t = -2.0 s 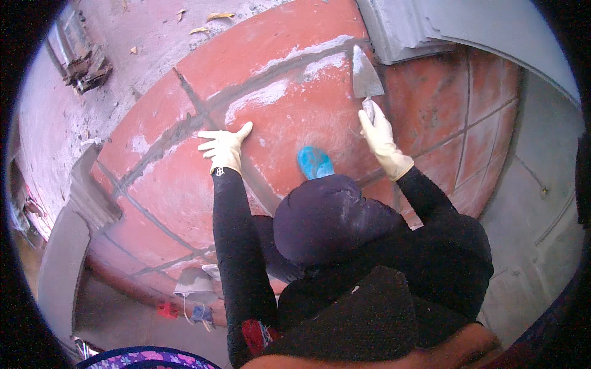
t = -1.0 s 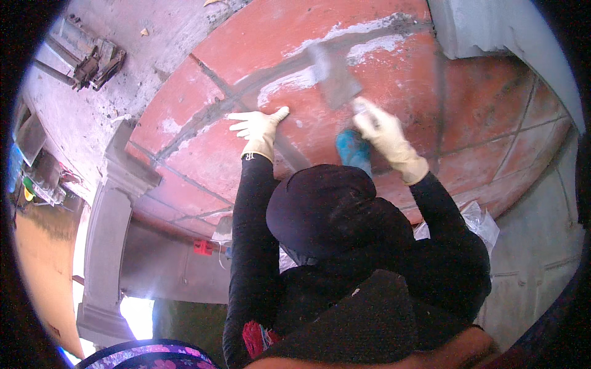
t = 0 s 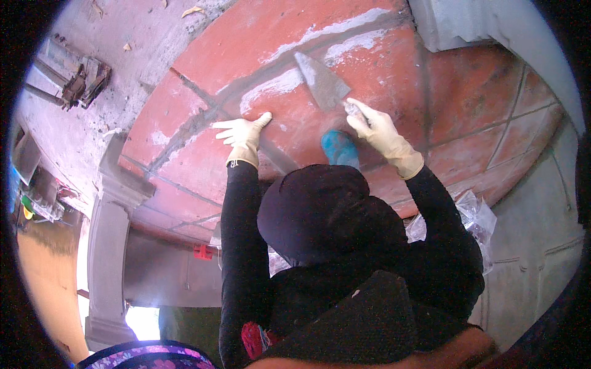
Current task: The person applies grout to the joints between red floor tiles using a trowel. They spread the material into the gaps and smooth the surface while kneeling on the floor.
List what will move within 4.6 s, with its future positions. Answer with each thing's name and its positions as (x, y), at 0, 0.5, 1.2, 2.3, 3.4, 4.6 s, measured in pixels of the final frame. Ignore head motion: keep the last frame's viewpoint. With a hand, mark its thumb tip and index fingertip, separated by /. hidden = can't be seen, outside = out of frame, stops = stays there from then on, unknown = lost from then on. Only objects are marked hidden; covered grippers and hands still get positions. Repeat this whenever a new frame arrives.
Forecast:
pointed metal trowel: (326, 86) (341, 84) (330, 86) (374, 42) (268, 34) (226, 121)
left hand: (269, 114)/(212, 128) (267, 116)/(210, 129) (268, 117)/(211, 130) (226, 140)/(227, 121) (200, 192)/(200, 197) (202, 196)/(204, 200)
right hand: (355, 117)/(355, 99) (364, 117)/(366, 99) (358, 119)/(358, 98) (371, 77)/(380, 63) (280, 72)/(296, 48) (242, 147)/(244, 133)

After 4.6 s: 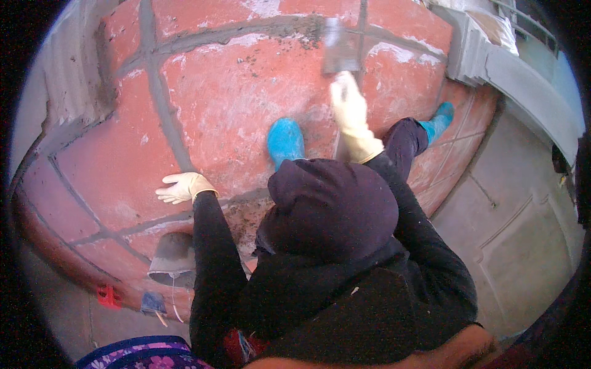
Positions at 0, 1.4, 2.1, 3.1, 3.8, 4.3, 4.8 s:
pointed metal trowel: (339, 52) (254, 56) (264, 22) (204, 45) (188, 48) (184, 39) (188, 32)
right hand: (335, 86)/(344, 73) (276, 86)/(282, 65) (268, 62)/(275, 40) (232, 68)/(230, 45) (220, 72)/(214, 54) (214, 51)/(207, 30) (220, 43)/(209, 23)

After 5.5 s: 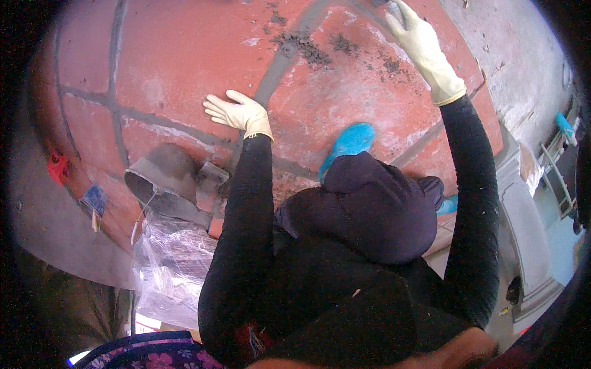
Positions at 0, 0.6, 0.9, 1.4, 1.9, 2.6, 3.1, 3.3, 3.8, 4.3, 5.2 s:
pointed metal trowel: (385, 4) (360, 23) (364, 23) (345, 40) (370, 25) (347, 40) (321, 72) (328, 87) (316, 94) (333, 49) (331, 60)
right hand: (385, 20)/(390, 4) (370, 66)/(372, 43) (368, 67)/(373, 43) (361, 78)/(362, 54) (379, 57)/(385, 35) (362, 80)/(366, 57) (343, 109)/(343, 85) (352, 123)/(350, 98) (341, 127)/(337, 104) (346, 84)/(347, 60) (345, 103)/(350, 78)

